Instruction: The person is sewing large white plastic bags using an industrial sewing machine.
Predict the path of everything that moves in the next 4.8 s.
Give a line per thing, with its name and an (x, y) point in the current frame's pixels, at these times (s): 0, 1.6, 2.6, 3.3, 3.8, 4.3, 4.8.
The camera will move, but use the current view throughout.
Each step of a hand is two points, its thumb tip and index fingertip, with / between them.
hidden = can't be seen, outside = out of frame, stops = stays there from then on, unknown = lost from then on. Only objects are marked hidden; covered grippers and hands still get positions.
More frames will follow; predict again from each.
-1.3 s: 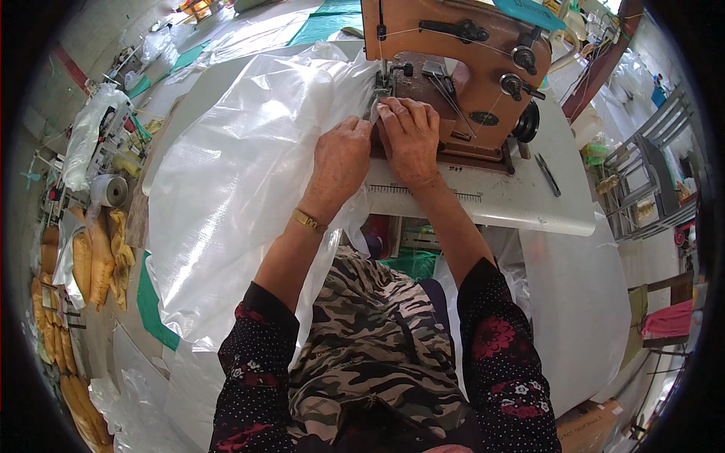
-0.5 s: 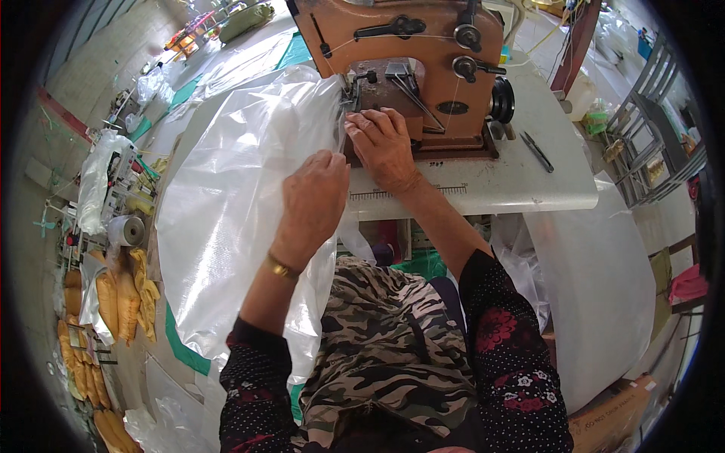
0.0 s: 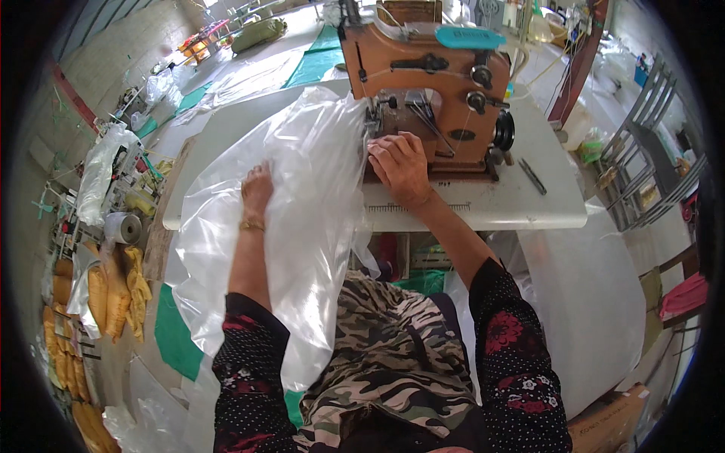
large translucent white plastic bag: (278, 221) (274, 222) (210, 246) (187, 241) (240, 277) (252, 260) (254, 260)
left hand: (267, 174)/(265, 163) (208, 216)/(200, 210) (192, 327)/(186, 317) (90, 218)/(67, 195) (349, 283)/(332, 253) (352, 233)/(349, 216) (362, 238)/(363, 232)
right hand: (371, 160)/(369, 148) (378, 160)/(379, 147) (267, 276)/(268, 224) (319, 313)/(316, 321) (380, 170)/(387, 161) (387, 125)/(388, 127) (386, 118)/(389, 118)

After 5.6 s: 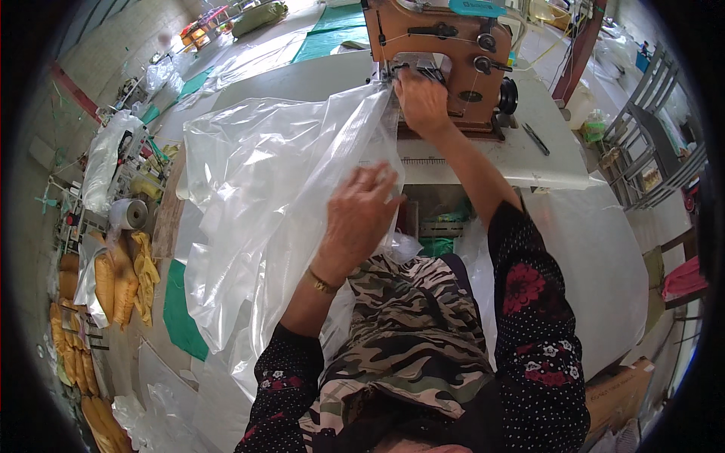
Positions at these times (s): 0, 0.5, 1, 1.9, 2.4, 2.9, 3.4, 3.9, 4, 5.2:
large translucent white plastic bag: (274, 215) (302, 226) (271, 200) (286, 201) (280, 200) (275, 190) (265, 186) (264, 191) (262, 193) (289, 203)
left hand: (401, 207)/(396, 189) (303, 146)/(293, 149) (356, 171)/(345, 175) (385, 205)/(372, 207) (371, 184)/(362, 189) (378, 106)/(375, 101) (367, 99)/(374, 87) (371, 104)/(379, 89) (368, 104)/(378, 87) (379, 112)/(373, 101)
right hand: (399, 85)/(403, 83) (375, 150)/(384, 141) (363, 183)/(370, 168) (367, 245)/(373, 241) (380, 182)/(376, 171) (390, 166)/(388, 154) (377, 108)/(372, 97) (375, 103)/(385, 88) (376, 103)/(384, 88) (397, 119)/(388, 89)

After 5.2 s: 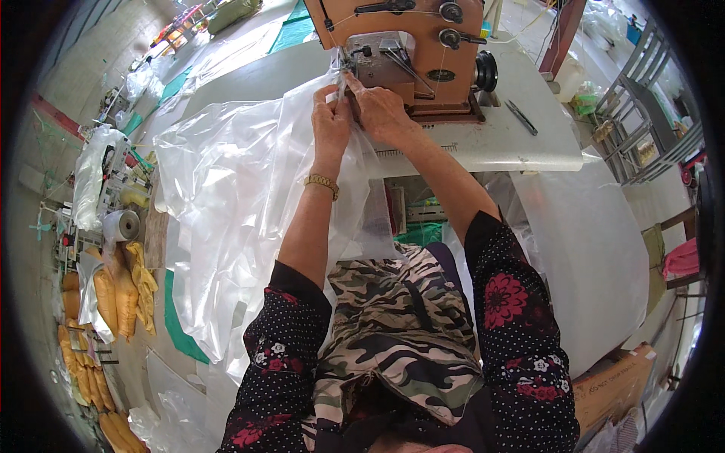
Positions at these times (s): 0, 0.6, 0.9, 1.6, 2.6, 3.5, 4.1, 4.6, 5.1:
large translucent white plastic bag: (258, 210) (260, 209) (261, 211) (260, 210) (261, 212) (243, 208) (241, 210) (246, 199) (252, 201)
left hand: (344, 102)/(337, 90) (353, 97)/(354, 97) (354, 100)/(358, 101) (356, 101)/(357, 102) (363, 115)/(345, 91) (351, 121)/(350, 115) (347, 119)/(348, 109) (353, 106)/(350, 93) (355, 117)/(337, 91)
right hand: (364, 107)/(352, 75) (367, 109)/(348, 82) (367, 109)/(353, 69) (368, 99)/(341, 72) (369, 116)/(346, 74) (353, 73)/(355, 53) (317, 31)/(319, 11) (376, 134)/(379, 130) (377, 133)/(377, 127)

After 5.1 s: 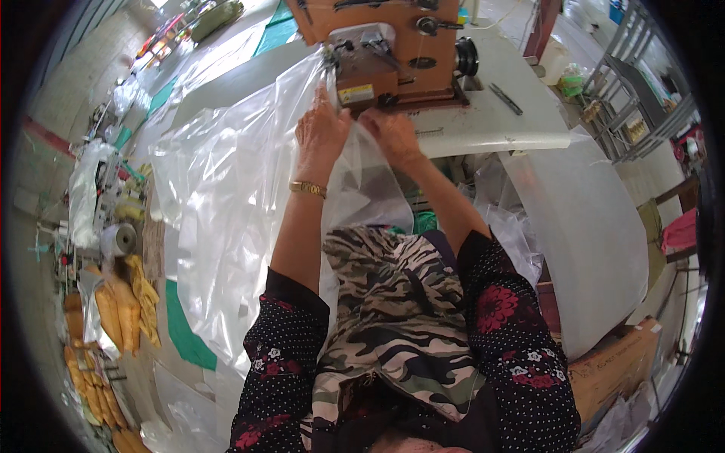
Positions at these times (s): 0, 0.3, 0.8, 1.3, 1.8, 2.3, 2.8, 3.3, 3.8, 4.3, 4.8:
large translucent white plastic bag: (247, 198) (251, 219) (251, 243) (248, 245) (246, 234) (233, 227) (247, 232) (249, 235) (246, 234) stops
left hand: (342, 109)/(324, 86) (334, 223)/(328, 216) (317, 249)/(309, 238) (327, 258)/(328, 252) (280, 254)/(278, 249) (296, 258)/(300, 252) (310, 258)/(310, 247) (306, 262)/(299, 238) (304, 245)/(293, 233) (295, 242)/(292, 236) (289, 250)/(284, 220)
right hand: (365, 123)/(365, 118) (377, 181)/(379, 176) (364, 272)/(371, 272) (337, 290)/(347, 284) (334, 237)/(337, 227) (257, 240)/(239, 223) (342, 99)/(340, 92) (334, 89)/(331, 84) (335, 102)/(324, 96) (338, 96)/(329, 93) (332, 89)/(328, 88)

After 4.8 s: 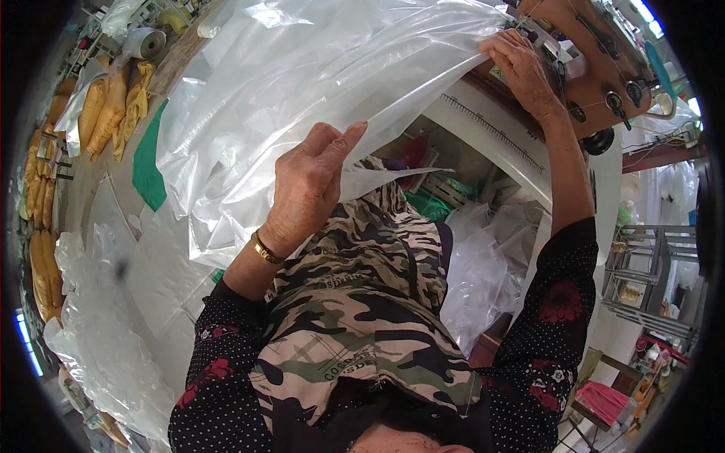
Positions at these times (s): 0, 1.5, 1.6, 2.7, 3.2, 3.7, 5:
large translucent white plastic bag: (297, 102) (328, 90) (333, 87) (322, 60) (325, 59) (333, 84) (363, 68)
left hand: (341, 158)/(365, 125) (401, 196)/(420, 180) (395, 193)/(413, 176) (345, 143)/(377, 130) (334, 139)/(360, 120) (405, 196)/(424, 182) (428, 177)/(448, 167)
right hand: (495, 51)/(489, 47) (496, 63)/(502, 51) (502, 61)/(507, 49) (497, 47)/(491, 41) (498, 44)/(498, 40) (489, 40)/(489, 36) (488, 60)/(494, 43)

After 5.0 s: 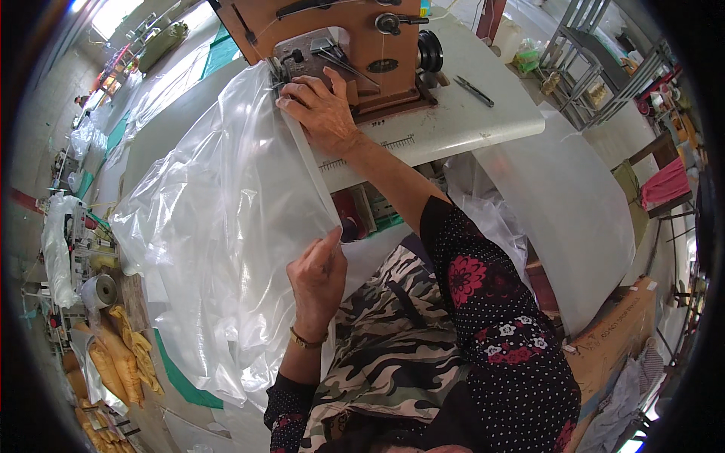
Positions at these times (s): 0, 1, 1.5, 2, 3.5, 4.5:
large translucent white plastic bag: (227, 232) (209, 261) (215, 250) (211, 246) (225, 245) (249, 314)
left hand: (336, 251)/(339, 232) (300, 250)/(294, 228) (309, 244)/(302, 221) (296, 246)/(291, 221) (311, 255)/(277, 232) (321, 353)/(319, 353)
right hand: (294, 116)/(281, 103) (294, 237)/(292, 229) (282, 107)/(278, 106) (281, 112)/(277, 104) (351, 164)/(334, 158) (336, 361)/(346, 363)

